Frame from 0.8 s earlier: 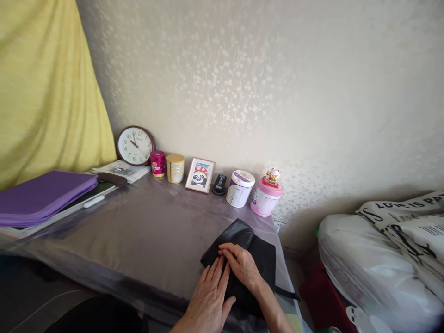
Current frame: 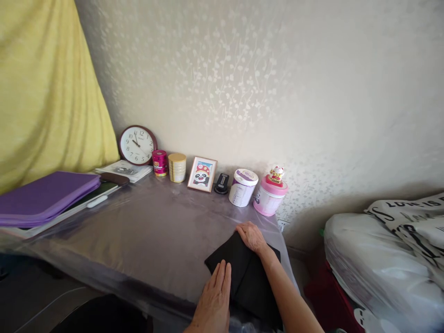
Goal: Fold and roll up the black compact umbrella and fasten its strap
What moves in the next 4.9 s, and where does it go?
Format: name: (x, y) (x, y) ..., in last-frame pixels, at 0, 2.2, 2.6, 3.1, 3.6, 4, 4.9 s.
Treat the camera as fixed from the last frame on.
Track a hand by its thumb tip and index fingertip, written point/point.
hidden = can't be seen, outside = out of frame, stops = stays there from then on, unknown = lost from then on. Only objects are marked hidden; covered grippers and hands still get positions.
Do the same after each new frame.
left hand: (224, 309)/(229, 267) (222, 301)/(224, 273) (234, 292)/(239, 286) (227, 294)/(236, 268) (220, 305)/(232, 266) (220, 306)/(229, 266) (218, 302)/(229, 264)
right hand: (238, 227)/(235, 233) (232, 241)/(232, 234) (228, 242)/(223, 249) (233, 257)/(226, 253) (242, 226)/(236, 226) (276, 243)/(274, 240) (271, 267)/(268, 266)

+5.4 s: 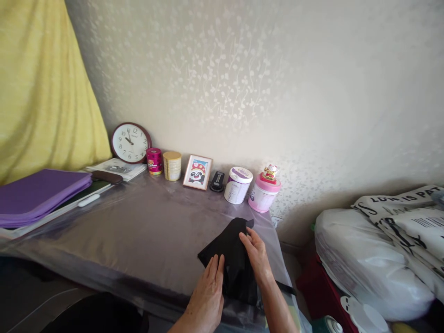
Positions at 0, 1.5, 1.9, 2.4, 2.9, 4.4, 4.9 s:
left hand: (213, 297)/(223, 259) (218, 287)/(231, 259) (214, 299)/(228, 259) (214, 297)/(226, 257) (213, 292)/(223, 253) (211, 292)/(217, 263) (219, 278)/(224, 267)
right hand: (243, 233)/(242, 227) (235, 239)/(230, 231) (241, 219)/(237, 216) (249, 230)/(247, 224) (266, 255)/(264, 255) (226, 224)/(227, 221) (222, 230)/(217, 230)

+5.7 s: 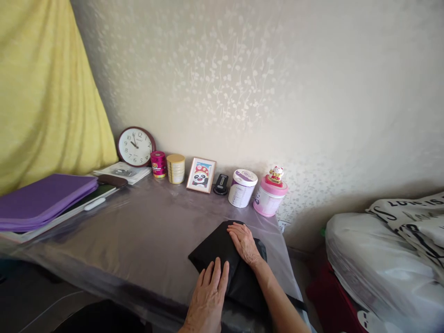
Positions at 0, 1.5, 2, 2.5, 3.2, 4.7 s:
black compact umbrella: (232, 265) (288, 285) (252, 276) (251, 274) (252, 279) (240, 265)
left hand: (207, 309)/(227, 264) (232, 313)/(234, 285) (222, 311)/(221, 266) (217, 306)/(218, 261) (217, 305)/(221, 262) (214, 298)/(231, 268)

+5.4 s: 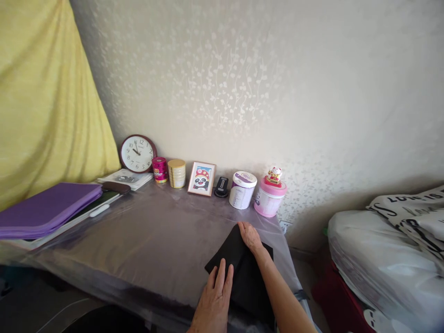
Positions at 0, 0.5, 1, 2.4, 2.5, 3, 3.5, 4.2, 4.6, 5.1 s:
black compact umbrella: (243, 273) (244, 272) (244, 271) (236, 264) (236, 265) (237, 270) (240, 268) (240, 267) (234, 267) (234, 265)
left hand: (214, 309)/(232, 267) (215, 301)/(231, 265) (214, 306)/(227, 264) (212, 301)/(221, 265) (212, 300)/(220, 266) (212, 302)/(218, 267) (215, 300)/(217, 267) (213, 300)/(217, 266) (213, 300)/(217, 267) (214, 297)/(216, 272)
right hand: (240, 223)/(236, 225) (269, 261)/(271, 259) (261, 253)/(257, 253) (228, 259)/(222, 254) (229, 259)/(222, 252) (232, 231)/(227, 230) (251, 225)/(247, 227) (259, 264)/(259, 267) (243, 241)/(240, 242) (228, 237)/(230, 233)

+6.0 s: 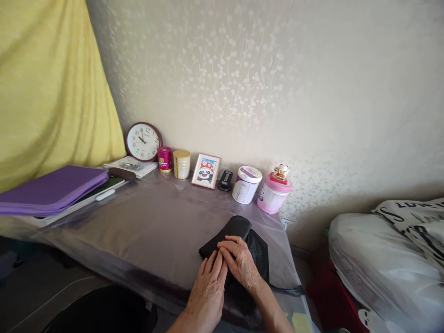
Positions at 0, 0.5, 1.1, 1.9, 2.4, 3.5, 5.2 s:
black compact umbrella: (237, 258) (236, 261) (240, 260) (239, 256) (235, 255) (233, 254) (242, 250)
left hand: (215, 287)/(228, 257) (213, 293)/(225, 255) (215, 289)/(225, 254) (214, 290)/(224, 254) (213, 289)/(222, 262) (215, 288)/(226, 256) (220, 289)/(217, 237)
right hand: (224, 248)/(216, 246) (233, 222)/(226, 224) (272, 246)/(270, 244) (256, 242)/(252, 241) (233, 228)/(233, 225) (222, 246)/(214, 243) (267, 234)/(263, 232)

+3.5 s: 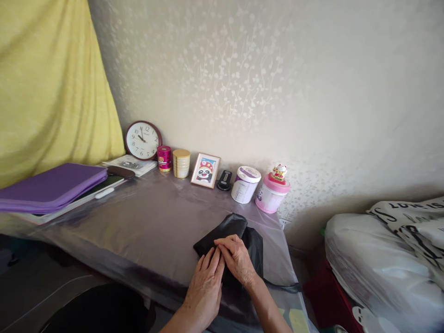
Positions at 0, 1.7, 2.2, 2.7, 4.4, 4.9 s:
black compact umbrella: (232, 252) (242, 247) (241, 257) (239, 253) (234, 252) (232, 249)
left hand: (214, 284)/(226, 254) (221, 284)/(217, 234) (216, 275)/(214, 242) (209, 282)/(213, 244) (218, 270)/(219, 263) (212, 280)/(227, 252)
right hand: (221, 243)/(214, 241) (265, 232)/(261, 231) unknown

